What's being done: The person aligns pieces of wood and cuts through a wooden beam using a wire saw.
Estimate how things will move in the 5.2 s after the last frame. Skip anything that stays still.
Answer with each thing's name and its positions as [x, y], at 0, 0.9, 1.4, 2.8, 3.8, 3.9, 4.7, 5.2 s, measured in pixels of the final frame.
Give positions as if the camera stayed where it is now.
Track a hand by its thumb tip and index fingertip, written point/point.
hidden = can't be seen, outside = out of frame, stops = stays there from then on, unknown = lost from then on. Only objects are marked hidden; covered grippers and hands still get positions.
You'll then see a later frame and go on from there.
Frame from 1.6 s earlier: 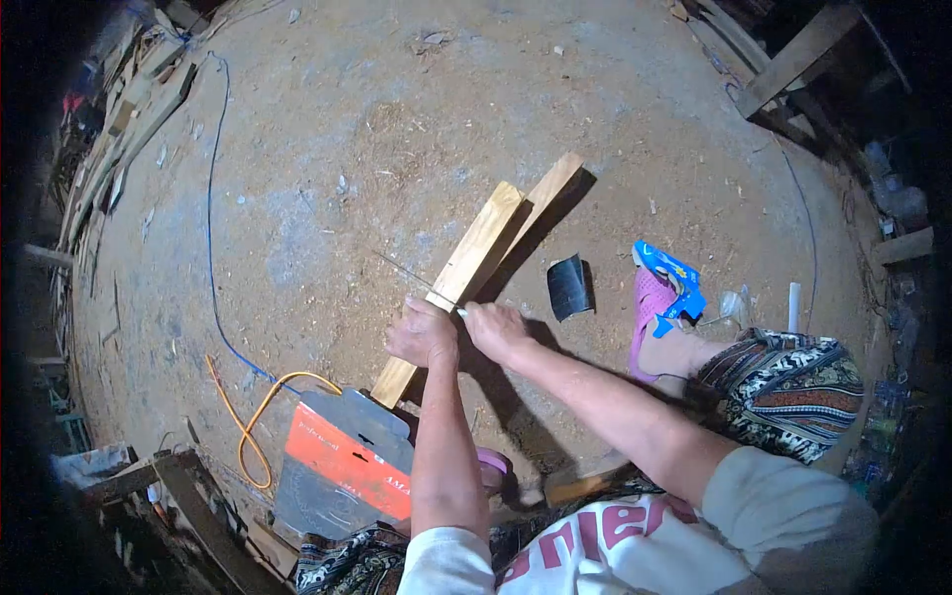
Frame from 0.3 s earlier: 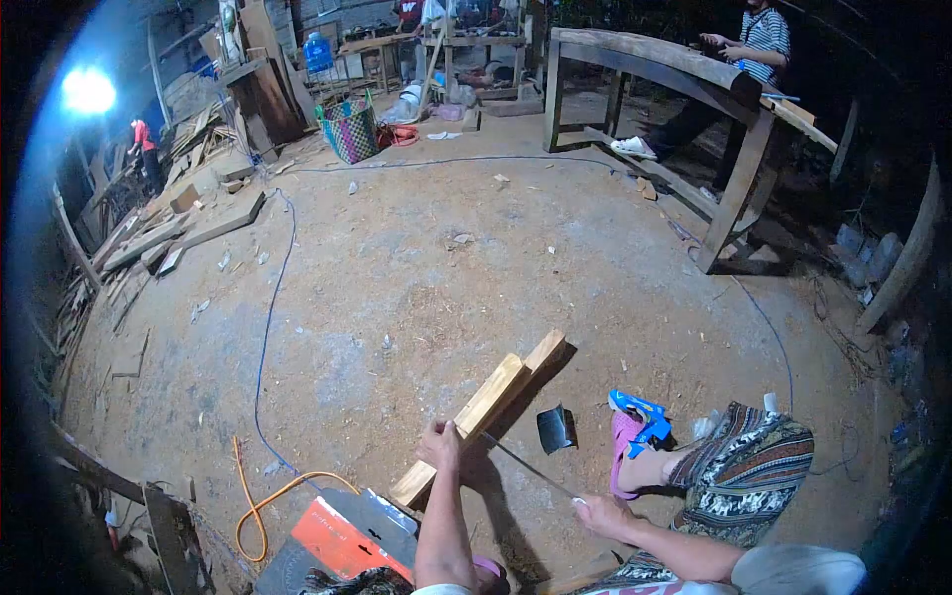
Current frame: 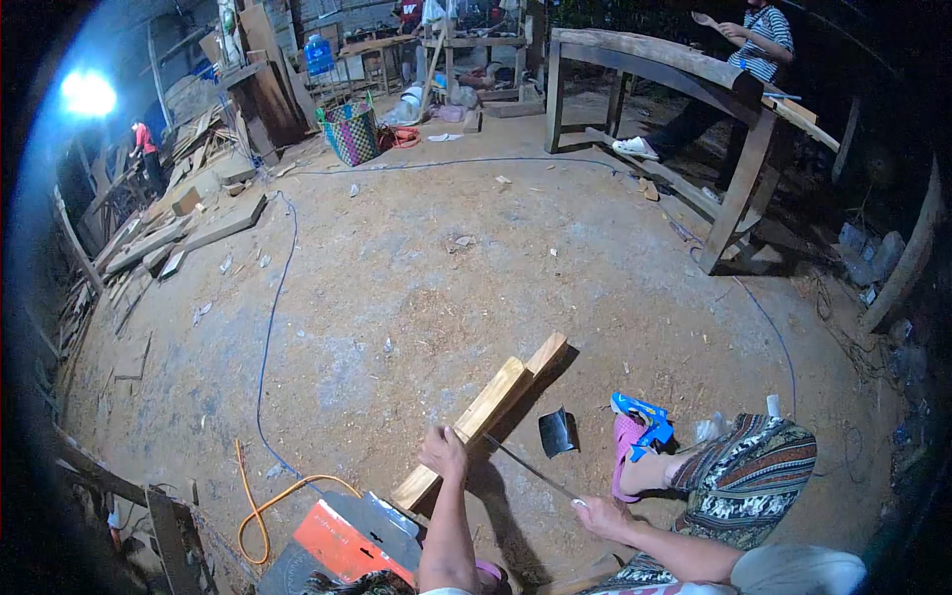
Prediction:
pale yellow wooden beam: [460, 434] [460, 444] [453, 438] [459, 444] [370, 463] [365, 481] [403, 504] [399, 437]
thin saw blade with white handle: [530, 469] [524, 454] [525, 453] [515, 446] [471, 465] stops
left hand: [451, 429]/[446, 432] [474, 453]/[449, 441] [456, 440]/[444, 434] [458, 450]/[465, 446] [355, 495]/[348, 457] [353, 514]/[341, 475] [354, 551]/[323, 531] [366, 486]/[339, 480]
right hand: [574, 506]/[579, 509] [563, 500]/[571, 505] [563, 500]/[572, 505] [552, 493]/[559, 498] [459, 444]/[440, 398] [455, 438]/[438, 408] [507, 475]/[517, 428] [516, 453]/[533, 448]

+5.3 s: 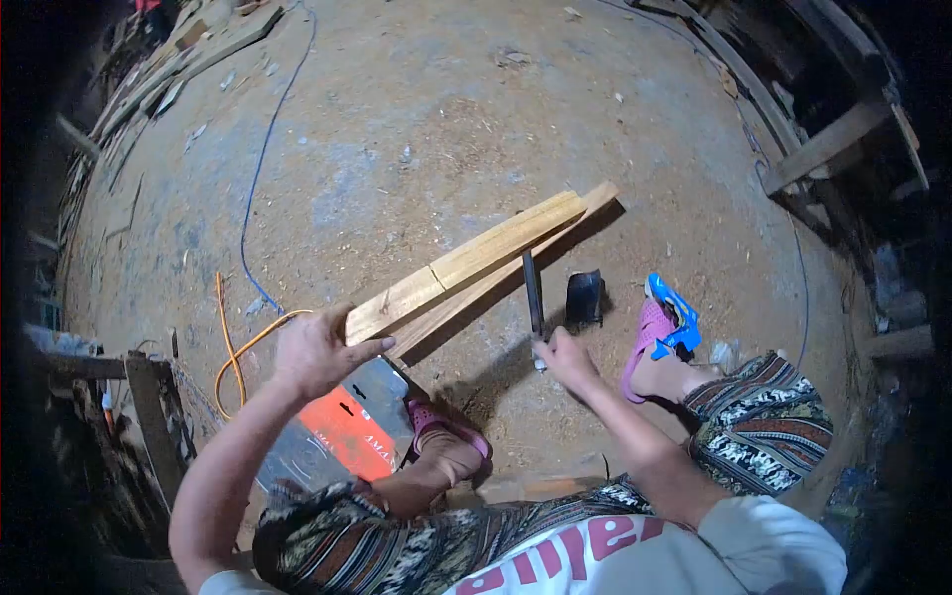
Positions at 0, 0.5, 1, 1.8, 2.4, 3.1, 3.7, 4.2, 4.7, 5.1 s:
pale yellow wooden beam: [436, 277] [484, 263] [477, 273] stops
thin saw blade with white handle: [534, 305] [581, 258] [477, 246] [469, 237] [496, 263] [473, 254] [473, 258] [466, 245] [479, 261] [475, 256]
left hand: [392, 344]/[357, 334] [468, 320]/[440, 301] [477, 303]/[455, 273] [461, 286]/[457, 276] stops
right hand: [534, 346]/[553, 342] [568, 327]/[571, 325] [525, 307]/[532, 309] [504, 293]/[511, 295] [542, 330]/[545, 328] [520, 309]/[529, 310] [524, 315]/[527, 312] [513, 305]/[520, 309] [529, 322]/[534, 319] [529, 320]/[533, 320]

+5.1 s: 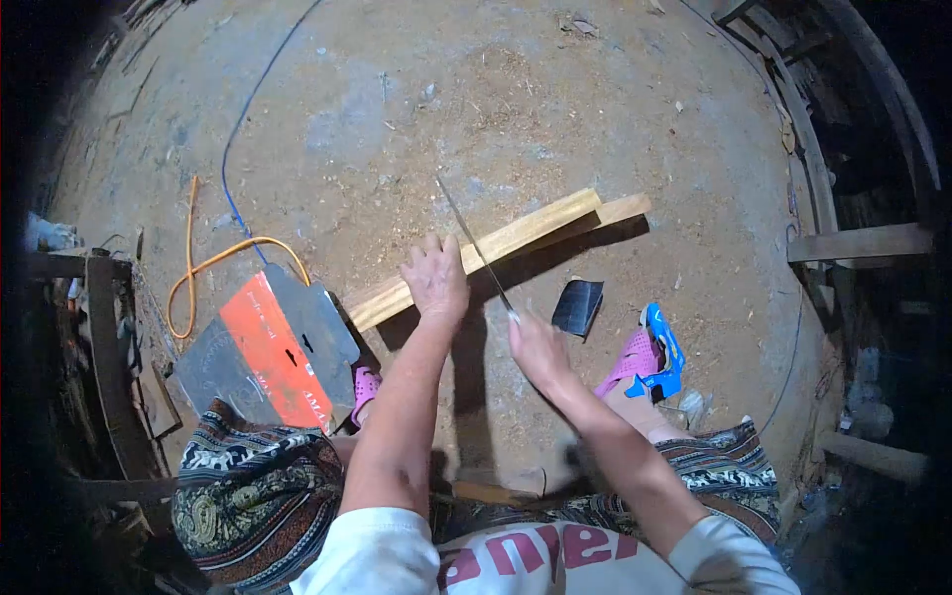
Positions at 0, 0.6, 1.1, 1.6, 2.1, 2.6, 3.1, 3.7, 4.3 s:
thin saw blade with white handle: [476, 245] [472, 239] [464, 225] [477, 239] [465, 235] [471, 237] [480, 249] [481, 249] [476, 239]
left hand: [448, 263]/[449, 248] [448, 263]/[450, 251] [450, 273]/[449, 250] [407, 237]/[405, 230] [431, 177]/[420, 163] [448, 241]/[441, 257] [446, 243]/[437, 248] stops
right hand: [513, 322]/[517, 321] [512, 321]/[516, 323] [498, 298]/[505, 302] [498, 296]/[508, 295] [493, 297]/[503, 297] [498, 296]/[505, 301] [501, 305]/[510, 306] [509, 313]/[516, 309] [500, 303]/[508, 298]

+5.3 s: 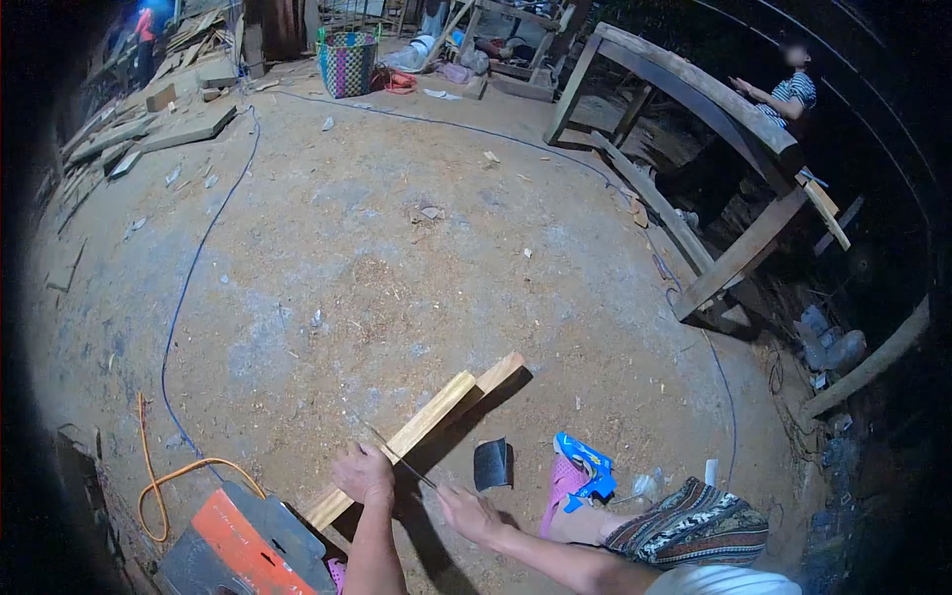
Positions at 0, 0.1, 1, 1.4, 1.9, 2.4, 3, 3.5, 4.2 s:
thin saw blade with white handle: [396, 454] [387, 443] [386, 446] [403, 461] [374, 437] [380, 437] [386, 444] [381, 441] [377, 435]
right hand: [435, 493]/[440, 490] [424, 484]/[430, 481] [420, 486]/[434, 497] [438, 501]/[452, 510] [412, 472]/[429, 484] [409, 473]/[425, 484] [418, 479]/[436, 492] [419, 483]/[436, 493] [409, 474]/[425, 482]

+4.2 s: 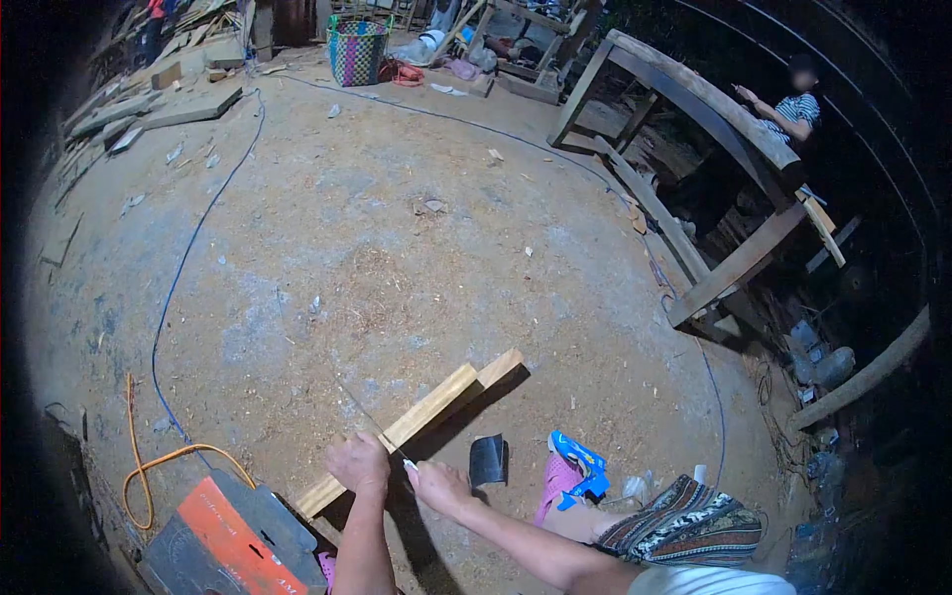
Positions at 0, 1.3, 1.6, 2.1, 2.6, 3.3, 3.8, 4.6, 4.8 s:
thin saw blade with white handle: [375, 425] [397, 450] [383, 434] [390, 439] [394, 443] [392, 441] [405, 453] [401, 451] [366, 411]
right hand: [407, 467]/[422, 476] [426, 487]/[438, 494] [422, 481]/[439, 494] [425, 486]/[439, 497] [429, 490]/[441, 502] [424, 488]/[437, 500] [436, 498]/[448, 508] [433, 497]/[448, 509] [409, 470]/[423, 483]

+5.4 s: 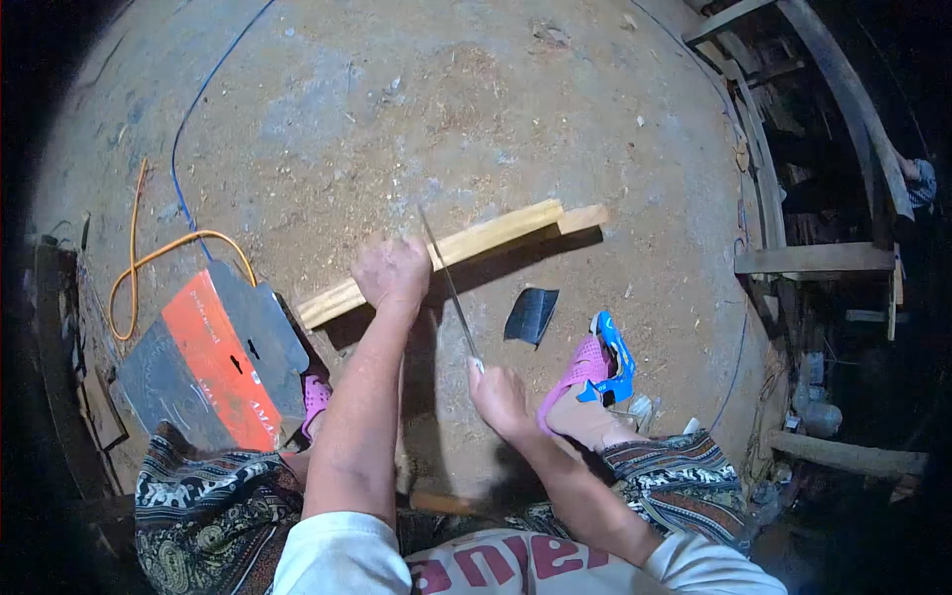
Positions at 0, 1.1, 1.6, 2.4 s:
thin saw blade with white handle: [449, 284] [419, 207] [445, 259] [484, 335]
left hand: [407, 240]/[395, 250] [408, 242]/[395, 253] [407, 245]/[402, 242] [104, 397]/[106, 383]
right hand: [466, 352]/[478, 370] [441, 286]/[455, 305] [529, 408]/[531, 417] [459, 375]/[465, 378]

